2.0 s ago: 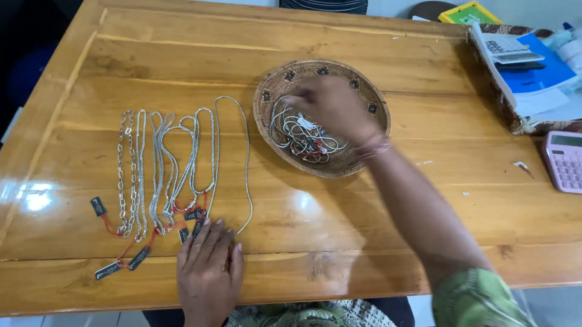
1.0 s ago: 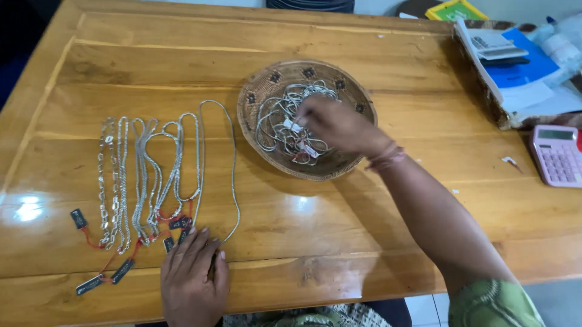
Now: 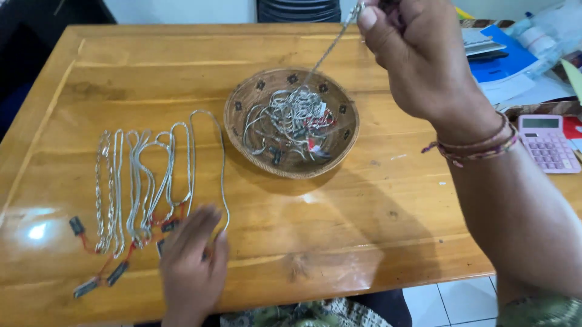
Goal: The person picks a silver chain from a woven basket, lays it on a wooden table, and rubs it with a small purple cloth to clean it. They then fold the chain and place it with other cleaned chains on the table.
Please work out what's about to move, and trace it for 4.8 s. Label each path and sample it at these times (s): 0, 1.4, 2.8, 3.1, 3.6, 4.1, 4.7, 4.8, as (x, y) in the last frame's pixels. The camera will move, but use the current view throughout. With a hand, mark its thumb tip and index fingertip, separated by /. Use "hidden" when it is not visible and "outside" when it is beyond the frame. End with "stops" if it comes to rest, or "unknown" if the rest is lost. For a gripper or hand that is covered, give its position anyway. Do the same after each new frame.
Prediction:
silver chain with tag on red string: (329, 50) (400, 185) (411, 211) (404, 219) (411, 231) (386, 234) (364, 250) (361, 244)
small purple cloth: (391, 13) (443, 184) (481, 222) (474, 219) (476, 248) (414, 228) (369, 214) (372, 208)
left hand: (220, 231)/(219, 215) (318, 17)/(335, 30) unknown
right hand: (364, 7)/(376, 33) (422, 174)/(421, 177) (459, 204)/(458, 205) (456, 204)/(454, 206) (448, 229)/(438, 225) (413, 265)/(402, 262) (353, 215)/(356, 209) (356, 209)/(358, 204)

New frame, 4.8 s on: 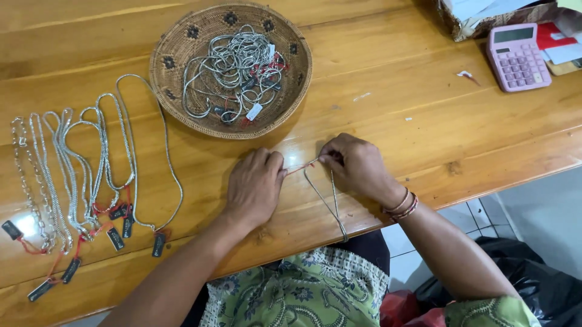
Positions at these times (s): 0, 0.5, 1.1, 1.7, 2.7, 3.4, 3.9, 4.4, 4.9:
silver chain with tag on red string: (327, 195) (328, 183) (332, 191) (351, 136) (315, 156) (314, 163) (312, 165) (304, 162) (304, 169)
small purple cloth: (336, 157) hidden hidden (438, 105) hidden hidden (347, 179) (321, 173) (300, 168)
left hand: (286, 173)/(276, 171) (271, 184)/(262, 184) (325, 166)/(323, 170) (295, 184)/(300, 196) (253, 183)/(251, 184) (252, 193)/(253, 182) (271, 222)/(265, 195) (261, 210)/(253, 183) (270, 221)/(255, 192)
right hand: (319, 161)/(321, 155) (347, 147)/(349, 142) (338, 151)/(339, 152) (423, 95)/(424, 97) (289, 193)/(288, 191) (278, 270)/(280, 265) (331, 183)/(323, 174) (344, 129)/(338, 125) (302, 170)/(295, 168)

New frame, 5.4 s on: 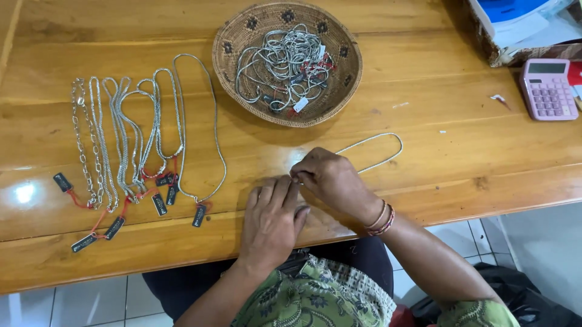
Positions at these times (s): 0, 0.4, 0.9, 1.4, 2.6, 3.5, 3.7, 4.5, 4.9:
silver chain with tag on red string: (353, 156) (340, 163) (342, 167) (350, 161) (347, 161) (351, 159) stops
small purple cloth: (303, 176) (338, 157) (339, 154) (323, 165) (338, 158) (332, 182) (351, 174) (336, 184) (311, 196)
right hand: (299, 175)/(295, 170) (332, 159)/(332, 155) (335, 156)/(333, 153) (319, 166)/(319, 163) (338, 160)/(332, 159) (327, 183)/(320, 177) (339, 177)/(332, 174) (330, 182)/(326, 179) (309, 191)/(306, 193)

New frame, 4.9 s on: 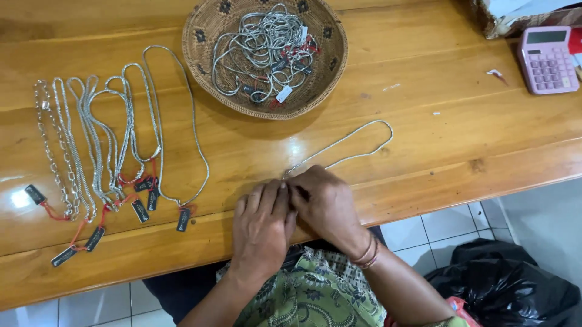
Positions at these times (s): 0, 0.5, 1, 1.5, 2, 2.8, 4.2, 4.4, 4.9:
small purple cloth: (299, 191) (303, 186) (349, 162) (357, 161) (344, 156) (352, 135) (335, 153) (324, 164) (328, 161)
left hand: (296, 210)/(287, 186) (293, 211)/(284, 189) (299, 189)/(285, 180) (291, 189)/(286, 185) (294, 188)/(293, 192) (295, 192)/(292, 197) (295, 191)/(303, 177) stops
right hand: (297, 186)/(294, 188) (303, 182)/(297, 180) (338, 163)/(333, 157) (342, 165)/(339, 158) (333, 160)/(328, 154) (343, 142)/(341, 136) (326, 160)/(326, 152) (320, 166)/(320, 160) (326, 162)/(325, 158)

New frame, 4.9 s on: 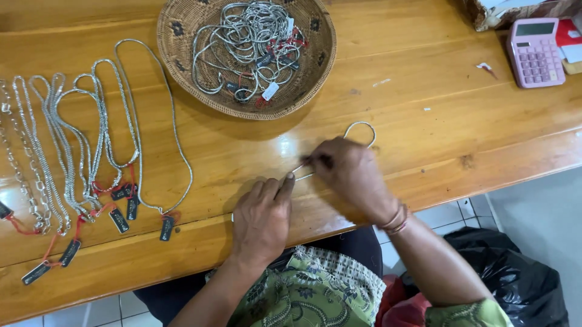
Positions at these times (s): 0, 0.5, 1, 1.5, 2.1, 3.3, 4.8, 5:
silver chain with tag on red string: (332, 152) (333, 152) (333, 155) (325, 158) (322, 162) (317, 167) (318, 171) (314, 175)
small purple cloth: (319, 162) (346, 164) (363, 156) (333, 154) (355, 133) (337, 147) (341, 156) (318, 158)
left hand: (286, 192)/(291, 178) (286, 195)/(290, 178) (283, 198)/(285, 178) (285, 176)/(283, 177) (278, 186)/(275, 184) (285, 177)/(279, 167) (281, 171)/(276, 171) (281, 169)/(277, 171)
right hand: (317, 163)/(316, 158) (338, 164)/(334, 159) (355, 158)/(348, 152) (325, 156)/(322, 150) (345, 138)/(343, 133) (326, 149)/(323, 143) (342, 155)/(339, 149) (316, 158)/(312, 152)

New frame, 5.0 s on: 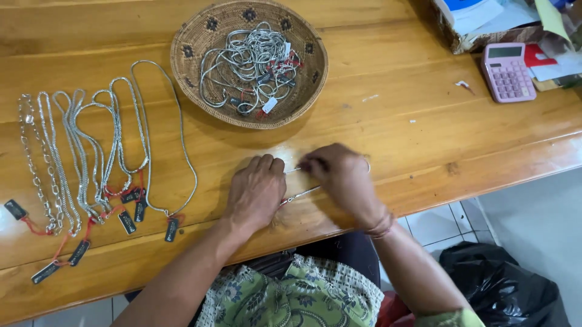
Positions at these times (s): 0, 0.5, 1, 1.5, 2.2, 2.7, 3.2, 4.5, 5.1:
small purple cloth: (314, 164) (339, 157) (343, 150) (343, 150) (322, 164) (317, 164) (314, 164) (317, 179) (317, 179)
left hand: (280, 176)/(276, 177) (282, 178)/(277, 178) (284, 179)/(278, 178) (281, 177)/(275, 174) (282, 174)/(281, 173) (281, 175)/(279, 175) (281, 175)/(277, 175) (293, 212)/(287, 215) (285, 209)/(279, 214)
right hand: (312, 164)/(309, 159) (332, 163)/(329, 154) (303, 162)/(306, 163) (397, 138)/(400, 128) (319, 165)/(313, 160) (317, 167)/(313, 163) (317, 165)/(312, 160) (367, 154)/(365, 137) (448, 235)/(450, 231)

